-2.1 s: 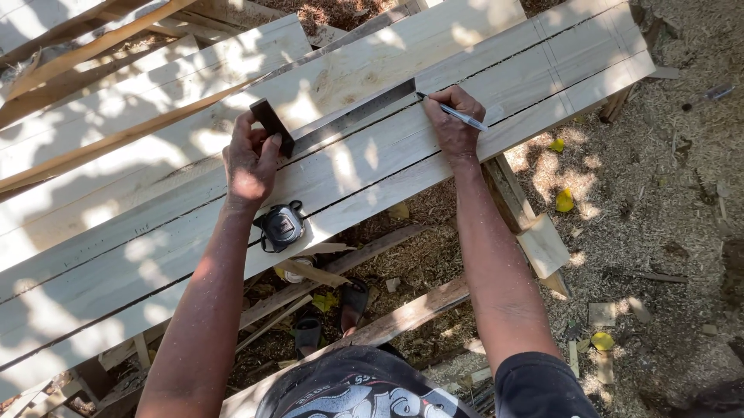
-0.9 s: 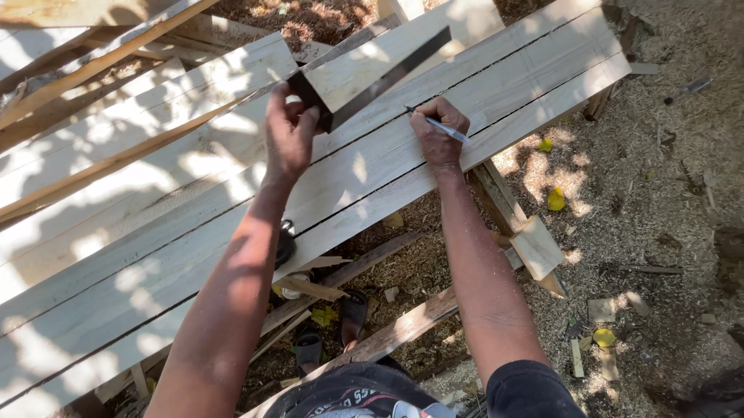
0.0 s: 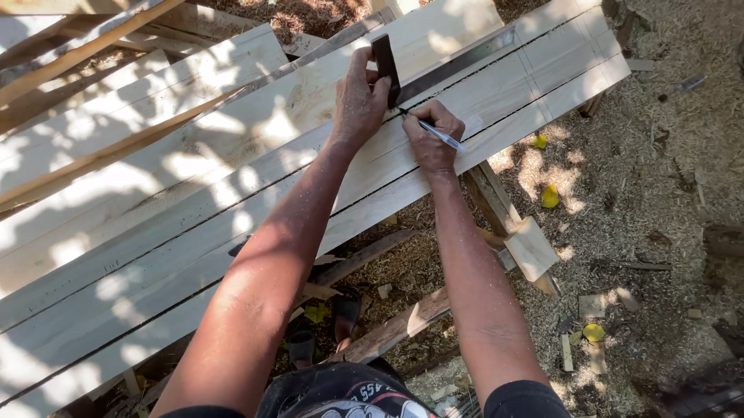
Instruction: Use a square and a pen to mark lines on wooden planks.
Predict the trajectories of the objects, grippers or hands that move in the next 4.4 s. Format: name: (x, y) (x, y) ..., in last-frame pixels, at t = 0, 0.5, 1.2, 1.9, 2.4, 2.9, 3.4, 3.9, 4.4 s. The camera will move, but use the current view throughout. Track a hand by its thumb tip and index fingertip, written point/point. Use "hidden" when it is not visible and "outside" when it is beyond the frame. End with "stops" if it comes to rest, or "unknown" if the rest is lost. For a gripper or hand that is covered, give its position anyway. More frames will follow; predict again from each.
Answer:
try square with black handle: (428, 81) (432, 80) (433, 77) (337, 58) (38, 303) (68, 293) (71, 311) (69, 302) (62, 395)
pen: (434, 131) (435, 131) (438, 129) (437, 128) (426, 118) (425, 122) (449, 111) (455, 80) (382, 119)
left hand: (387, 79)/(379, 53) (387, 80)/(380, 55) (388, 79)/(381, 55) (283, 103)/(263, 80) (42, 361)/(13, 374) (72, 356)/(65, 373) (73, 363)/(77, 357) (73, 367)/(28, 372) outside
right hand: (413, 114)/(416, 117) (414, 112)/(417, 115) (415, 112)/(418, 116) (412, 112)/(414, 116) (395, 107)/(398, 112) (398, 109)/(401, 113) (415, 96)/(419, 99) (427, 71)/(431, 75) (347, 108)/(351, 111)

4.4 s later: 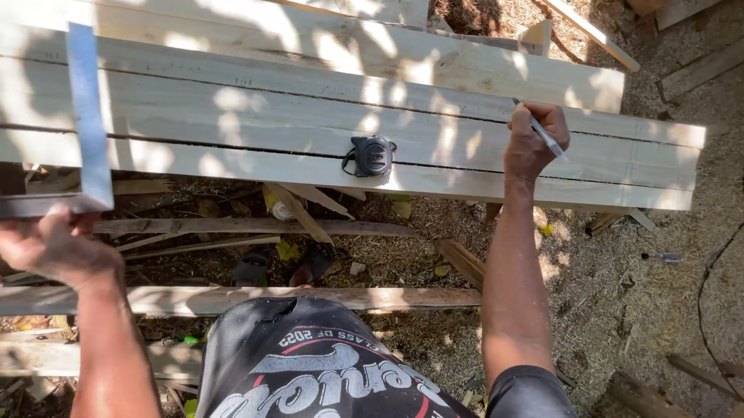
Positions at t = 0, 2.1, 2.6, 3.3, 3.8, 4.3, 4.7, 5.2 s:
try square with black handle: (93, 151) hidden (73, 321) (87, 319) (103, 334) (117, 337) (99, 320) (82, 319)
pen: (542, 131) (523, 140) (514, 153) (401, 131) (374, 113) (238, 94) (239, 108) (234, 100)
right hand: (524, 104)/(523, 109) (502, 114)/(503, 120) (499, 128)/(498, 135) (378, 105)/(379, 108) (353, 92)/(356, 92) (209, 64)/(216, 57) (219, 82)/(226, 75) (202, 75)/(232, 71)

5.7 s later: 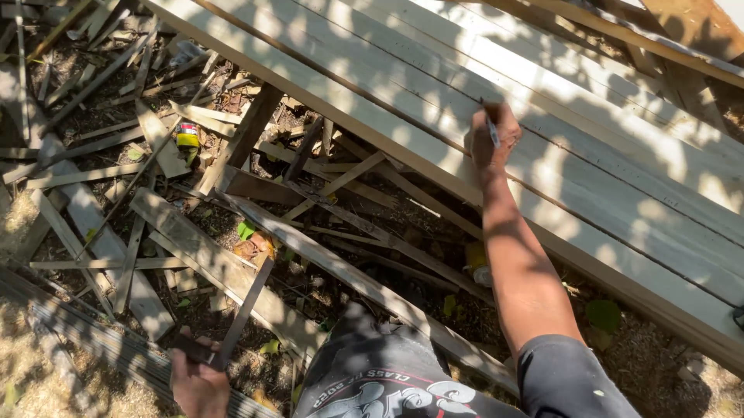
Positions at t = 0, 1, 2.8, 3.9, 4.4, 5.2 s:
try square with black handle: (236, 329) (188, 294) (209, 297) outside outside outside
pen: (491, 127) (571, 185) (349, 332) outside outside hidden
black tape measure: (739, 317) (739, 317) (739, 317) (739, 317) (739, 317) outside
left hand: (170, 351)/(187, 333) (157, 300)/(170, 304) (231, 290)/(236, 307) outside (738, 302)/(709, 262) (575, 416)/(564, 403)
right hand: (485, 110)/(488, 104) (552, 172)/(558, 163) (339, 314)/(347, 321) outside outside unknown

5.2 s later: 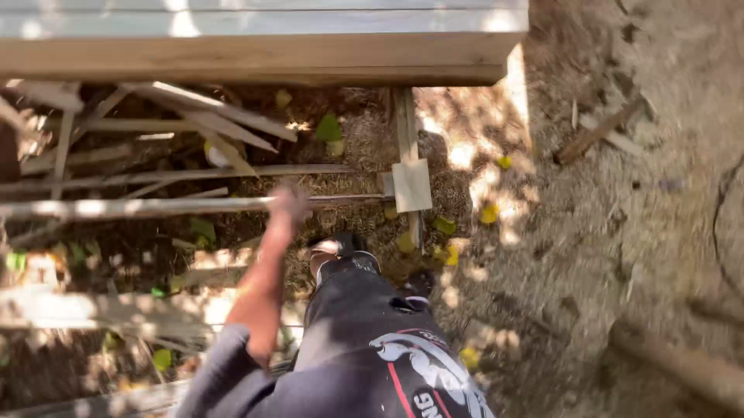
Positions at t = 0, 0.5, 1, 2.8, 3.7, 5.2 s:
try square with black handle: (470, 314) (517, 310) (350, 284) hidden (487, 52) (569, 71)
pen: hidden hidden (399, 275) (403, 180) (174, 308) (571, 127)
black tape measure: (253, 241) (290, 323) hidden (216, 343) (110, 336) (372, 28)
left hand: (301, 195)/(298, 194) (293, 304)/(300, 304) (280, 320)/(284, 314) (244, 314)/(248, 308) (154, 319)/(179, 305) (155, 234)/(169, 241)

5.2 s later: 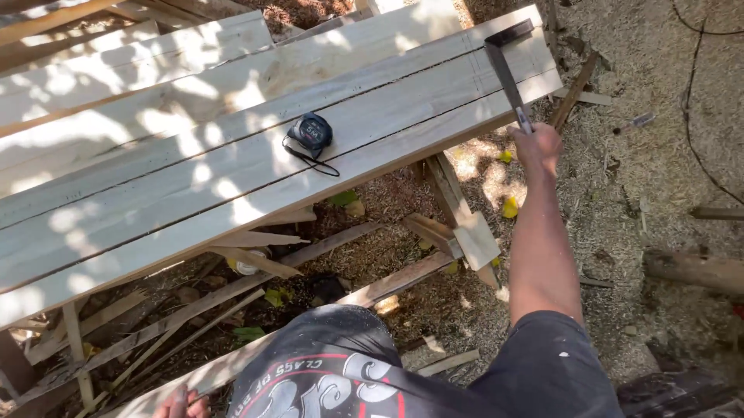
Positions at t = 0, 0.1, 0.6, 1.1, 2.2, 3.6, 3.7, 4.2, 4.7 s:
try square with black handle: (502, 72) (501, 85) (257, 398) outside (444, 128) (459, 122) (459, 121) (456, 126) (446, 128)
pen: (524, 122) (530, 132) (354, 339) (392, 353) (555, 184) (514, 116) (513, 116) (523, 112) (520, 109)
left hand: (180, 392)/(195, 388) (180, 389)/(188, 384) (186, 388)/(186, 351) (296, 400)/(293, 367) (355, 133)/(352, 122) (361, 132)/(356, 113) (360, 132)/(357, 113) stops
right hand: (513, 127)/(524, 136) (512, 139)/(519, 147) (359, 322)/(362, 314) (392, 356)/(383, 336) (560, 169)/(525, 180) (490, 111)/(489, 113) (489, 111)/(489, 114) (494, 107)/(498, 108) (489, 107)/(495, 106)

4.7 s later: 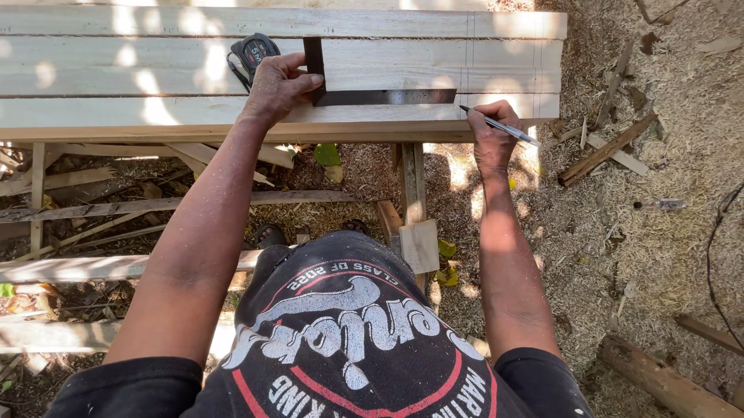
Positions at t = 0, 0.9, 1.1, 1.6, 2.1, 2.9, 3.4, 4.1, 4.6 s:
try square with black handle: (363, 98) (369, 100) (365, 100) (366, 98) (366, 97) (368, 95) (367, 95) (276, 105) (273, 114)
pen: (500, 125) (355, 127) (366, 131) (364, 125) (366, 123) (359, 121) (361, 119) (477, 206) (406, 223)
left hand: (318, 78)/(322, 58) (325, 75)/(327, 56) (323, 77)/(325, 55) (323, 76)/(326, 55) (324, 75)/(326, 54) (325, 73)/(328, 52) (324, 71)/(327, 52) (223, 89)/(226, 76) (227, 96)/(234, 79)
right hand: (471, 110)/(476, 112) (329, 113)/(333, 116) (339, 114)/(343, 117) (339, 111)/(343, 114) (341, 111)/(344, 114) (333, 109)/(336, 111) (334, 107)/(338, 110) (457, 188)/(458, 190) (380, 196)/(383, 197)

